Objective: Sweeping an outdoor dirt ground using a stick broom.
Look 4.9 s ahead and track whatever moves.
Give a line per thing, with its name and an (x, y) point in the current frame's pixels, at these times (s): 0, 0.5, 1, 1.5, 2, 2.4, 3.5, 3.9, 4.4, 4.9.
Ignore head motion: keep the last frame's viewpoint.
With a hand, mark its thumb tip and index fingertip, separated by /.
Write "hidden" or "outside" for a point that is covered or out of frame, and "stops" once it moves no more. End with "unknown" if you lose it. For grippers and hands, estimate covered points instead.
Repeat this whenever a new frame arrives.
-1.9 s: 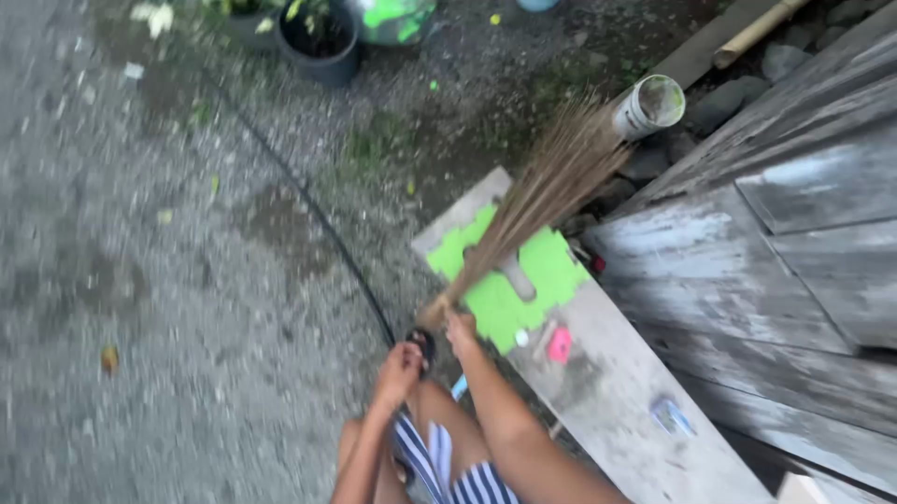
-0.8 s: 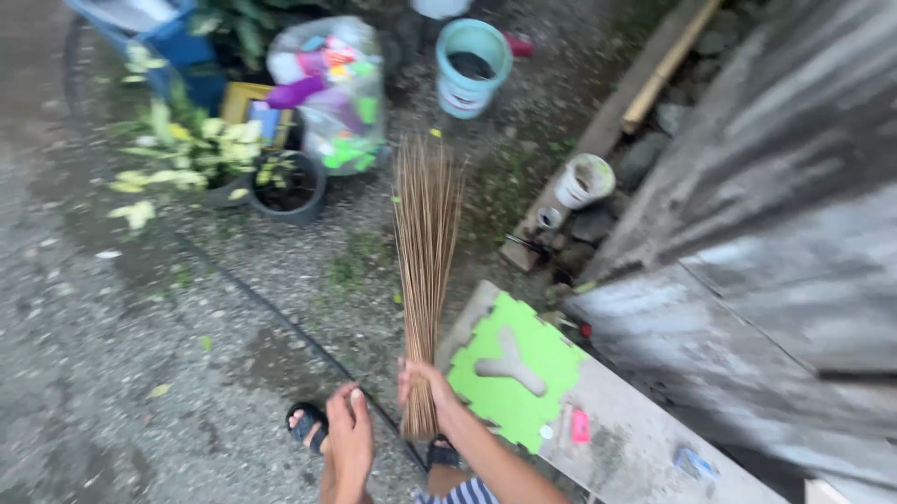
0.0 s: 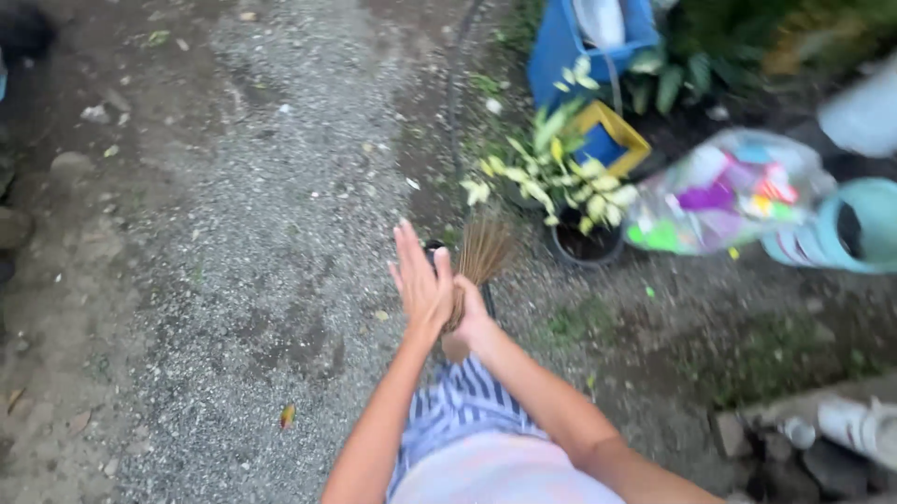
brown stick broom: (474, 273) outside outside outside outside outside outside outside outside outside
left hand: (448, 251)/(408, 219) outside outside outside outside outside outside outside outside outside
right hand: (452, 276)/(433, 278) (403, 6)/(386, 12) outside outside outside outside outside outside outside outside

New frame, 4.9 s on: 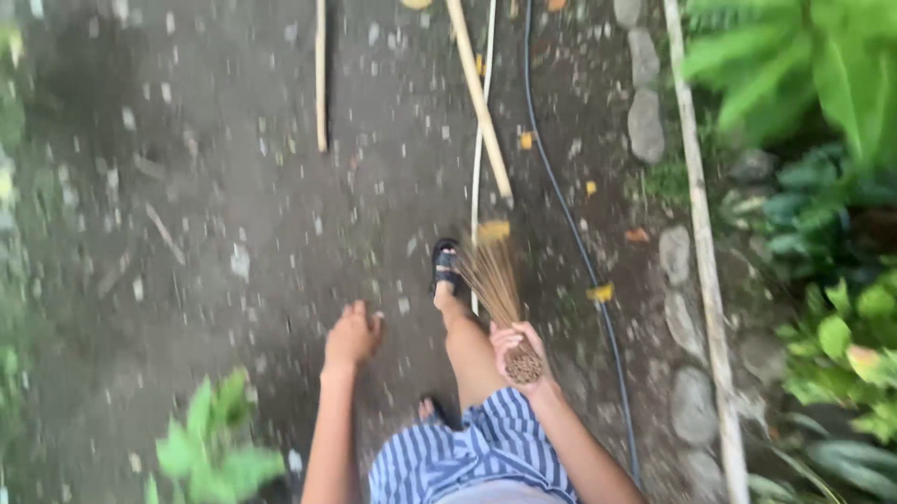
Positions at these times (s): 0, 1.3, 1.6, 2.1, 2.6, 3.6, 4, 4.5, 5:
brown stick broom: (502, 302) outside outside outside outside outside outside outside outside
left hand: (375, 314)/(360, 299) outside outside outside outside outside outside outside outside
right hand: (515, 320)/(496, 317) outside outside outside outside outside outside outside outside

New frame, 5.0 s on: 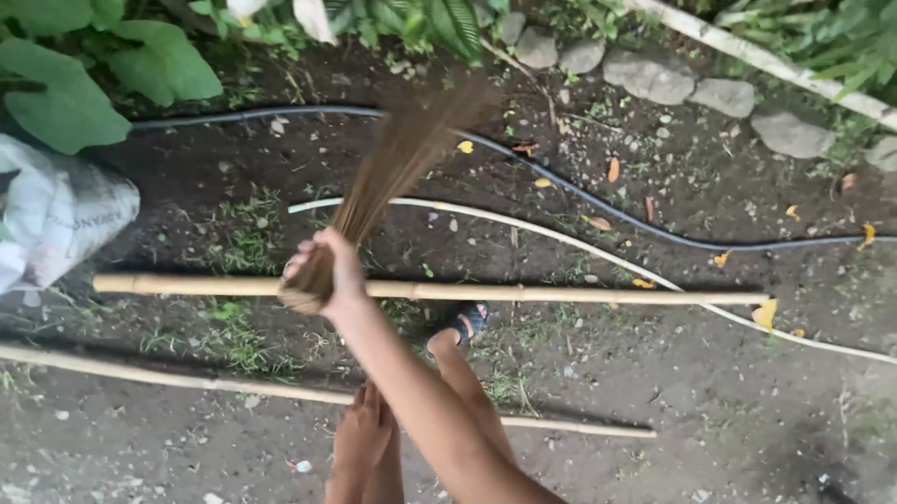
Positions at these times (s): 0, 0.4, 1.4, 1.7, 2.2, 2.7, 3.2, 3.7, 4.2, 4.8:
brown stick broom: (376, 189) (590, 239) (551, 216) (685, 283) (615, 250) (716, 150) outside outside outside outside
left hand: (385, 406)/(378, 380) (434, 384)/(422, 359) (484, 380)/(474, 359) (512, 368)/(504, 349) (561, 340)/(556, 321) (567, 205)/(571, 189) (519, 37)/(526, 28) (493, 50)/(507, 40) (506, 46)/(519, 40) (531, 31)/(539, 27)
right hand: (310, 235)/(314, 244) (578, 259)/(578, 266) (543, 279)/(538, 283) (683, 299)/(674, 298) (619, 289)/(601, 286) (677, 184)/(661, 177) outside outside outside outside

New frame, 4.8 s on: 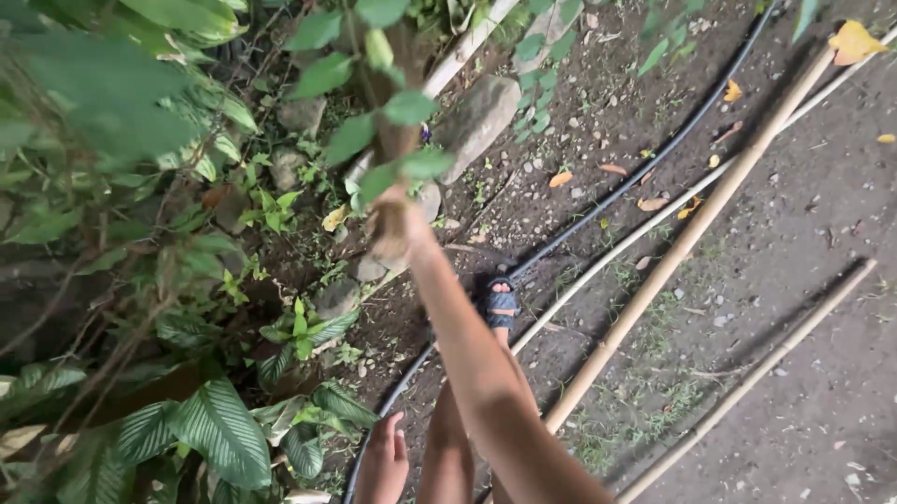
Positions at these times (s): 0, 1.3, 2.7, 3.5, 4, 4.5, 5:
brown stick broom: (397, 140) (494, 236) (435, 263) (488, 266) (413, 281) (457, 322) (659, 235)
left hand: (400, 435)/(399, 414) (423, 424)/(425, 402) (427, 443)/(428, 433) (446, 437)/(441, 421) (436, 437)/(427, 409) (447, 445)/(443, 410) (452, 422)/(454, 399)
right hand: (380, 189)/(373, 193) (492, 297)/(478, 298) (426, 324)/(419, 321) (422, 347)/(425, 338) (381, 335)/(379, 330) (434, 420)/(428, 412) (669, 284)/(665, 282)

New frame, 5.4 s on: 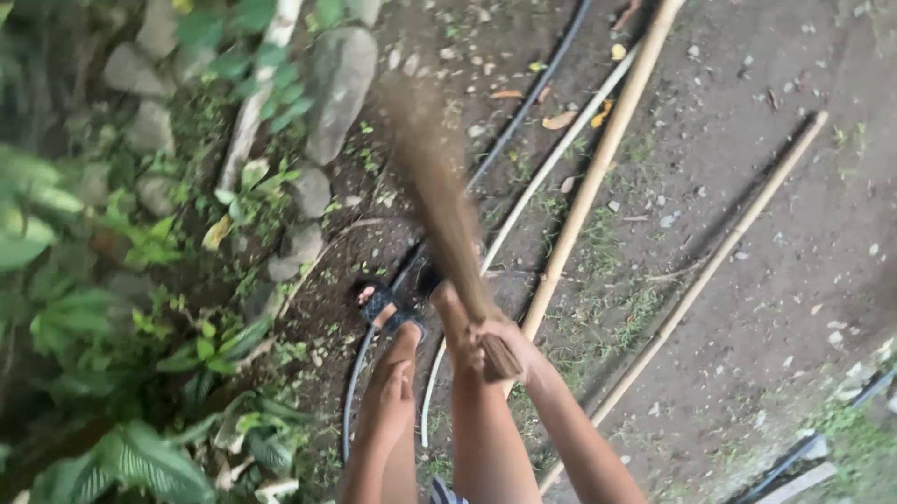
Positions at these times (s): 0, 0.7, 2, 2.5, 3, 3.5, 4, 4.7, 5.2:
brown stick broom: (451, 238) (669, 192) outside outside outside (689, 15) (708, 54) (718, 49) outside
left hand: (403, 380)/(403, 359) (479, 301)/(487, 286) (529, 47)/(543, 46) (530, 40)/(542, 39) (532, 17)/(543, 16) (549, 40)/(560, 41) (561, 26)/(573, 21) (603, 157)/(607, 140) (645, 167)/(639, 150)
right hand: (476, 318)/(472, 291) (597, 288)/(595, 279) outside outside (704, 25)/(680, 21) (648, 59)/(625, 62) (666, 86)/(655, 92) (743, 115)/(726, 121) (740, 77)/(730, 80)

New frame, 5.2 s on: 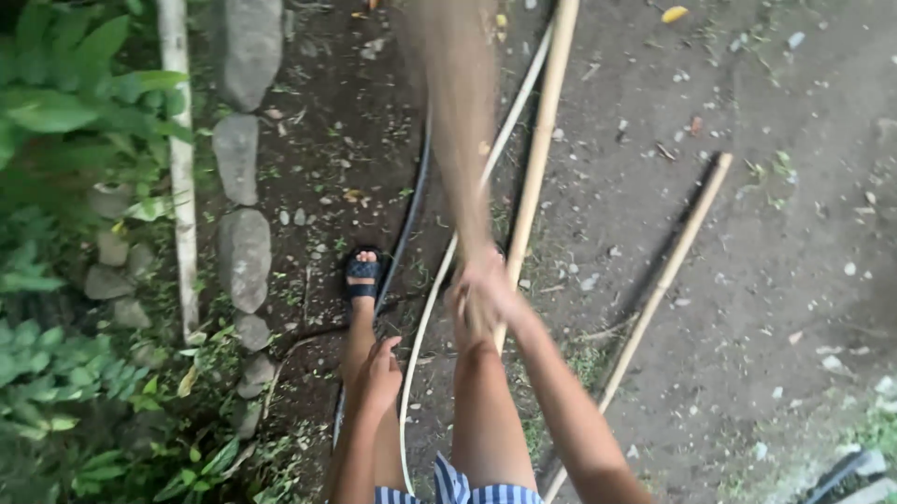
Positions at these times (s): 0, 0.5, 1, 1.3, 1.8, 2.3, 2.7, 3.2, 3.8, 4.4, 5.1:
brown stick broom: (464, 168) (460, 143) (535, 231) (569, 132) (612, 156) (667, 268) (668, 28) outside outside outside outside
left hand: (389, 366)/(394, 342) (372, 357)/(376, 333) (421, 343)/(427, 316) (430, 348)/(433, 323) (457, 336)/(463, 310) (508, 255)/(523, 239) (489, 118)/(509, 102) (621, 88)/(638, 82) (853, 144)/(861, 146) outside outside
right hand: (461, 272)/(461, 269) (464, 201)/(463, 202) (559, 267)/(556, 272) (543, 263)/(556, 217) (607, 234)/(603, 214) (620, 320)/(625, 312) (620, 85)/(602, 89) (801, 153)/(764, 151) outside outside outside

